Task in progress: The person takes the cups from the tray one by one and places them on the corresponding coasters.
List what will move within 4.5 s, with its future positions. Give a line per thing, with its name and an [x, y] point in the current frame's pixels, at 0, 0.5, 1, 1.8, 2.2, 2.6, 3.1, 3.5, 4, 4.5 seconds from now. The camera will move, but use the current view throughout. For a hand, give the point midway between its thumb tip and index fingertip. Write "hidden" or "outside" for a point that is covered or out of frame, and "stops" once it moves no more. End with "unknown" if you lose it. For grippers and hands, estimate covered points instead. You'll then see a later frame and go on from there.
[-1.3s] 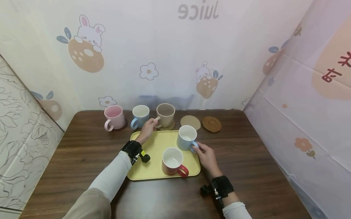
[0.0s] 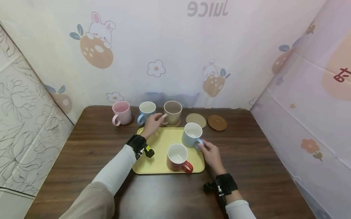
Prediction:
left hand: [168, 115] [162, 113] [152, 117] [139, 134] [140, 138] stops
right hand: [204, 143] [204, 143] [205, 142] [205, 142] [205, 142] [205, 142] [204, 143] [206, 144] [207, 146] [212, 141]

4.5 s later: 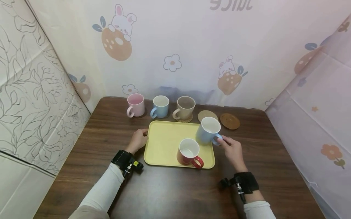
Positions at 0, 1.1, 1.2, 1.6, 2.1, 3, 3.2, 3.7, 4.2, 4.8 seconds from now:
light blue mug: [209, 130] [216, 111] [214, 110] [211, 111] stops
right hand: [224, 139] [228, 117] [227, 116] [223, 116] [224, 117] [225, 118] [227, 119] [224, 125] [216, 140] [204, 158]

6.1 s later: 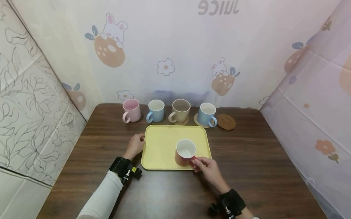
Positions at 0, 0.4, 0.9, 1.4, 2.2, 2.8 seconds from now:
red mug with white inside: [185, 153] [190, 148] [201, 139] [218, 128] [231, 117] [229, 115]
right hand: [199, 162] [204, 158] [215, 149] [231, 138] [242, 122] [239, 119]

